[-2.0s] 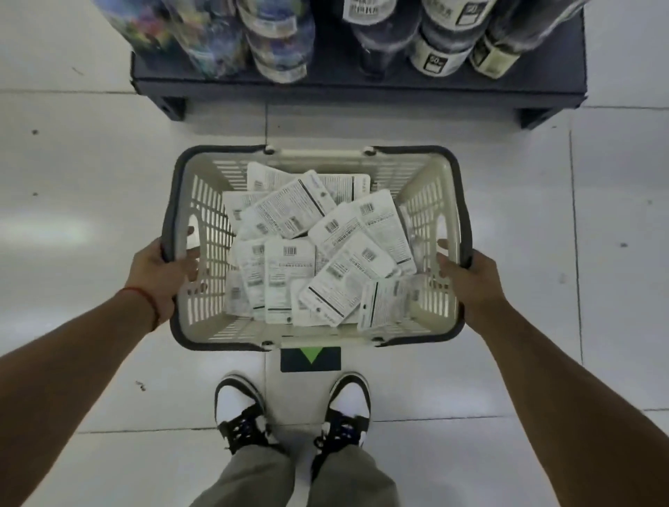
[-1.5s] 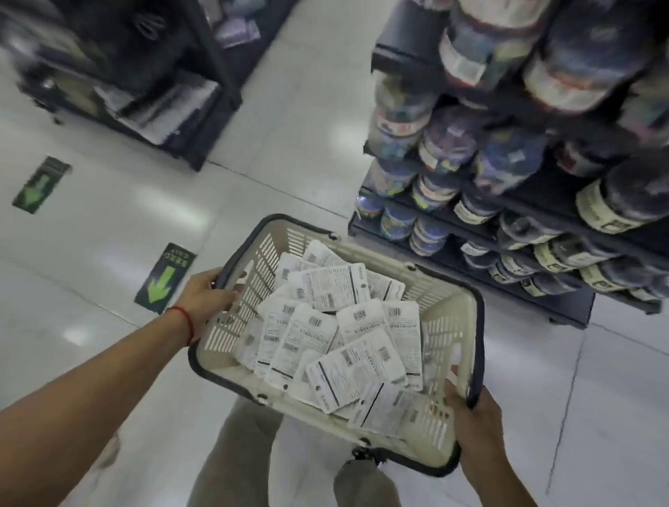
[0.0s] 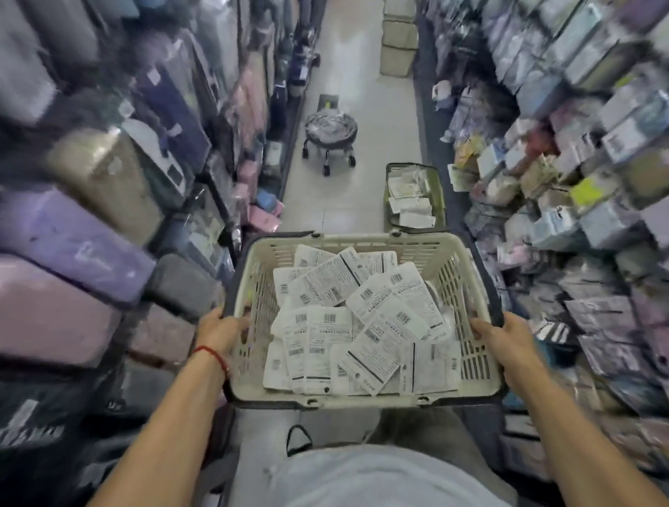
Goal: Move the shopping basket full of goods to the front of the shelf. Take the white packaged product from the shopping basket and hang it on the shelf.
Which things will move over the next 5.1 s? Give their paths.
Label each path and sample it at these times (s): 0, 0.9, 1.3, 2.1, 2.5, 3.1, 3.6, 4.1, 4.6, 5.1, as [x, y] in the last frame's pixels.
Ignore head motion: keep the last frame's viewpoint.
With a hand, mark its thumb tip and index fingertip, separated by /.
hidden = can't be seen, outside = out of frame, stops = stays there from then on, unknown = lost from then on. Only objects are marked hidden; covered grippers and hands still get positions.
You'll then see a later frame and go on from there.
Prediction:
beige shopping basket: [361, 319] [376, 36] outside [444, 1] [426, 52] [408, 120] [409, 111] [398, 106] stops
white correction tape pack: [382, 347] [382, 347] [382, 347] [382, 347] [382, 347] [382, 347] [382, 347] [393, 134] [400, 112] [397, 119]
white correction tape pack: [430, 367] [430, 367] [430, 367] [430, 367] [430, 367] [430, 367] [430, 367] [421, 322] [409, 255] [389, 143]
left hand: [247, 323]/[249, 308] [314, 55]/[316, 42] [334, 6]/outside outside/[422, 0] [410, 50]/[412, 51] [400, 112]/[401, 109] [402, 112]/[401, 107] [401, 111]/[408, 103] [406, 108]/[401, 117] [399, 116]/[400, 120]
right hand: [472, 321]/[469, 313] [435, 70]/[435, 62] [433, 40]/[434, 41] [455, 54]/[456, 54] [425, 94]/[421, 100] [404, 154]/[399, 158] [404, 147]/[403, 151] [399, 133]/[409, 135] [393, 114]/[397, 112] [391, 144]/[395, 144]

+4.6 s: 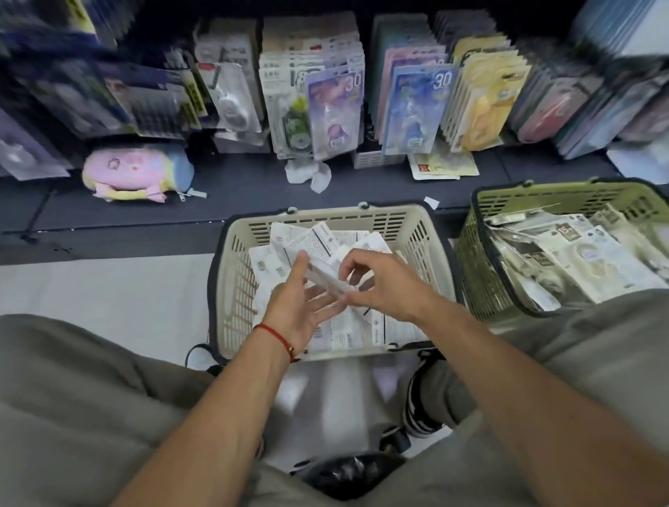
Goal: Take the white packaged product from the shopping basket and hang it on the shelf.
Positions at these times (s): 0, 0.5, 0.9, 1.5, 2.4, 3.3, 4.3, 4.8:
white correction tape pack: [326, 277] [313, 295] [331, 288] [297, 287] [305, 292] [274, 238] [102, 27] [82, 25]
white correction tape pack: [413, 312] [391, 320] [338, 278] [303, 276] [316, 285] [284, 227] outside outside
white correction tape pack: [345, 274] [345, 274] [349, 278] [355, 285] [340, 287] [315, 232] outside outside
white correction tape pack: [373, 246] [373, 246] [373, 246] [373, 246] hidden [380, 218] outside outside
left hand: [311, 254]/[329, 275] [307, 283]/[319, 283] [332, 270]/[334, 271] [317, 281]/[296, 267] [341, 292]/[324, 276] [320, 233]/[293, 215] outside outside
right hand: [340, 300]/[344, 282] [395, 311]/[394, 298] [337, 274]/[344, 264] [376, 294]/[374, 265] [355, 254]/[359, 260] [397, 162]/[393, 165] outside outside

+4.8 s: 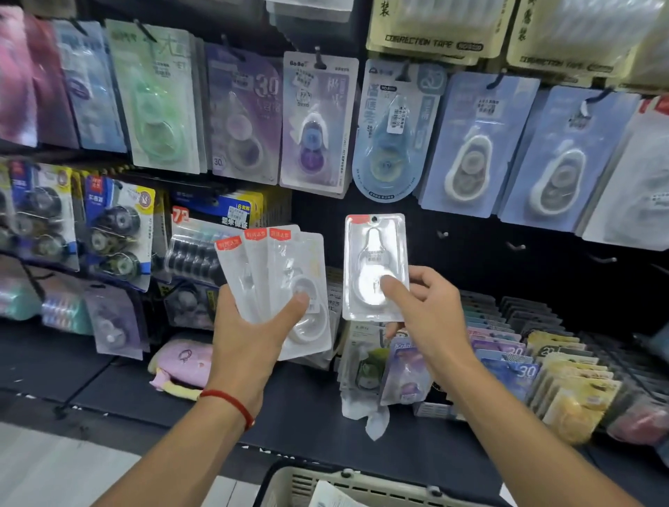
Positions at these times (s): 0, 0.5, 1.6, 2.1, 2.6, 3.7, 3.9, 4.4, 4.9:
white correction tape pack: [235, 277] [269, 286] [266, 280] [262, 279] [291, 289] [317, 293] [345, 296] [376, 273] [364, 262]
white correction tape pack: [258, 272] [298, 281] [324, 287] [322, 288] [351, 299] [395, 247] [395, 247] hidden hidden
white correction tape pack: [300, 293] [332, 303] [393, 268] [388, 271] [377, 246] [377, 246] hidden hidden hidden
white correction tape pack: [375, 267] [404, 220] [404, 220] [404, 220] [404, 220] hidden hidden hidden hidden
left hand: [308, 294]/[266, 270] [337, 311]/[303, 278] [323, 312]/[293, 277] [322, 309]/[291, 275] [344, 315]/[315, 288] [325, 319]/[307, 297] [348, 327]/[330, 295] [353, 335]/[343, 288] [299, 320]/[296, 273]
right hand: [385, 275]/[390, 276] [365, 309]/[362, 307] [393, 281]/[403, 273] [391, 278]/[400, 273] [346, 323]/[352, 315] [373, 308]/[376, 295] [356, 317]/[361, 311] [388, 281]/[384, 279] [374, 303]/[380, 265]

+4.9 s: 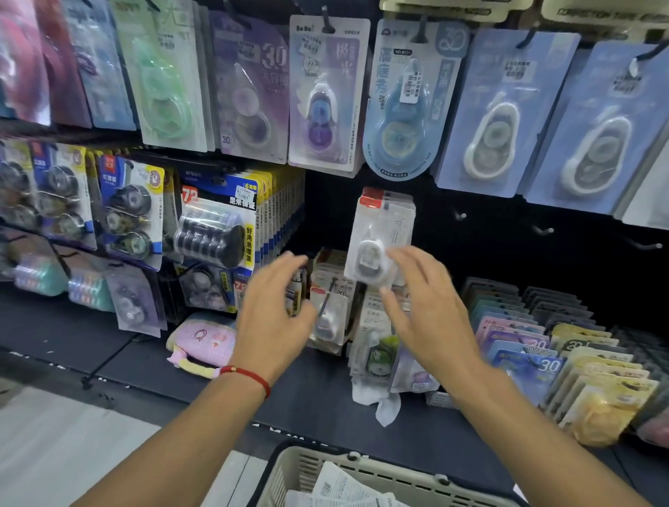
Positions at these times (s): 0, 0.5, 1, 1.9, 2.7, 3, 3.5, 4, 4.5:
white correction tape pack: [374, 244] [387, 211] [379, 222] stops
left hand: [305, 302]/[302, 254] [283, 314]/[275, 255] [308, 425]/[322, 378] outside outside outside outside outside outside
right hand: [383, 287]/[391, 248] [375, 265]/[370, 229] [394, 420]/[385, 416] [388, 494]/outside outside outside outside outside outside

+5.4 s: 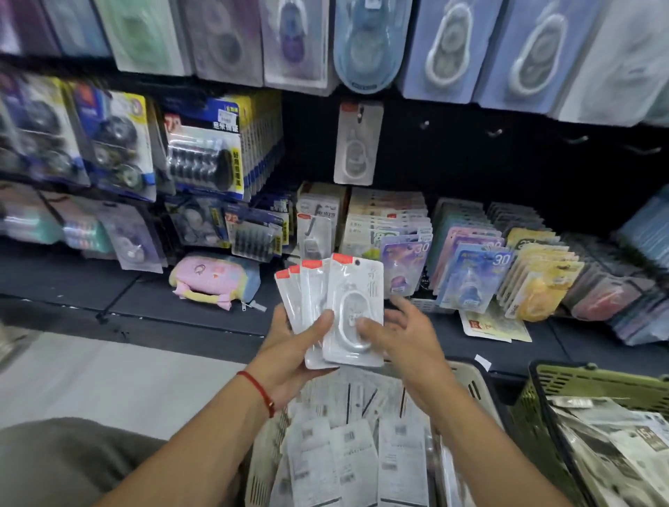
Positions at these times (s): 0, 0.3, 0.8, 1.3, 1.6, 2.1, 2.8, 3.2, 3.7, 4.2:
white correction tape pack: [284, 298] [258, 190] [227, 167] [233, 163] [261, 173] [261, 173] [257, 160] [293, 179] [286, 179] [293, 172]
white correction tape pack: [297, 296] [274, 187] [244, 157] [252, 153] [285, 164] [307, 180] [301, 170] [354, 170] [361, 161] [364, 164]
white correction tape pack: [314, 308] [302, 213] [278, 180] [288, 177] [317, 189] [365, 167] [362, 156] hidden hidden hidden
white correction tape pack: [353, 310] [351, 186] [328, 114] [341, 120] [362, 74] [362, 74] [362, 74] hidden hidden hidden
left hand: [332, 319]/[315, 298] [309, 217]/[278, 188] [288, 187]/[246, 158] [301, 182]/[257, 157] [327, 196]/[287, 166] [314, 181]/[281, 161] [310, 175]/[271, 151] [317, 182]/[297, 162] [301, 189]/[286, 165] [300, 192]/[283, 167]
right hand: [354, 320]/[375, 296] [362, 217]/[378, 192] [365, 156]/[361, 137] [362, 160]/[375, 140] [336, 195]/[338, 190] [371, 168]/[381, 162] [361, 174]/[382, 155] [355, 174]/[365, 176] [362, 155]/[371, 157] [366, 171]/[384, 164]

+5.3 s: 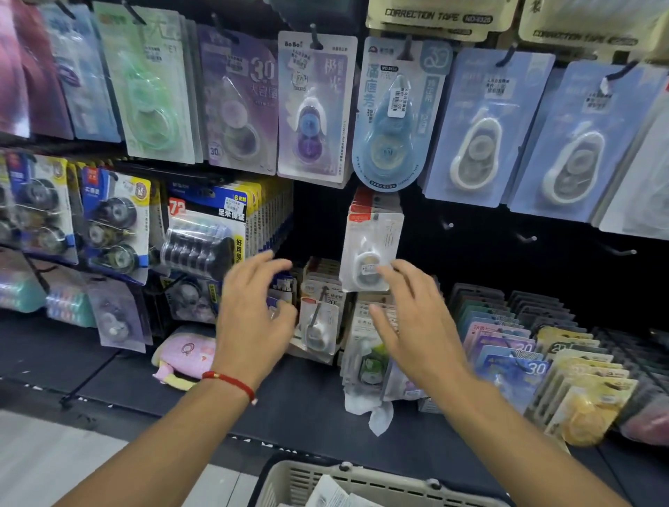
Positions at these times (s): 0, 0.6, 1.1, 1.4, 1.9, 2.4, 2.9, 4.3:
white correction tape pack: [370, 251] [371, 223] [372, 267] stops
left hand: [280, 305]/[287, 264] [244, 326]/[245, 270] [284, 445]/[309, 416] outside outside outside outside outside
right hand: [373, 305]/[381, 266] [368, 273]/[368, 236] [387, 420]/[380, 417] outside outside outside outside outside

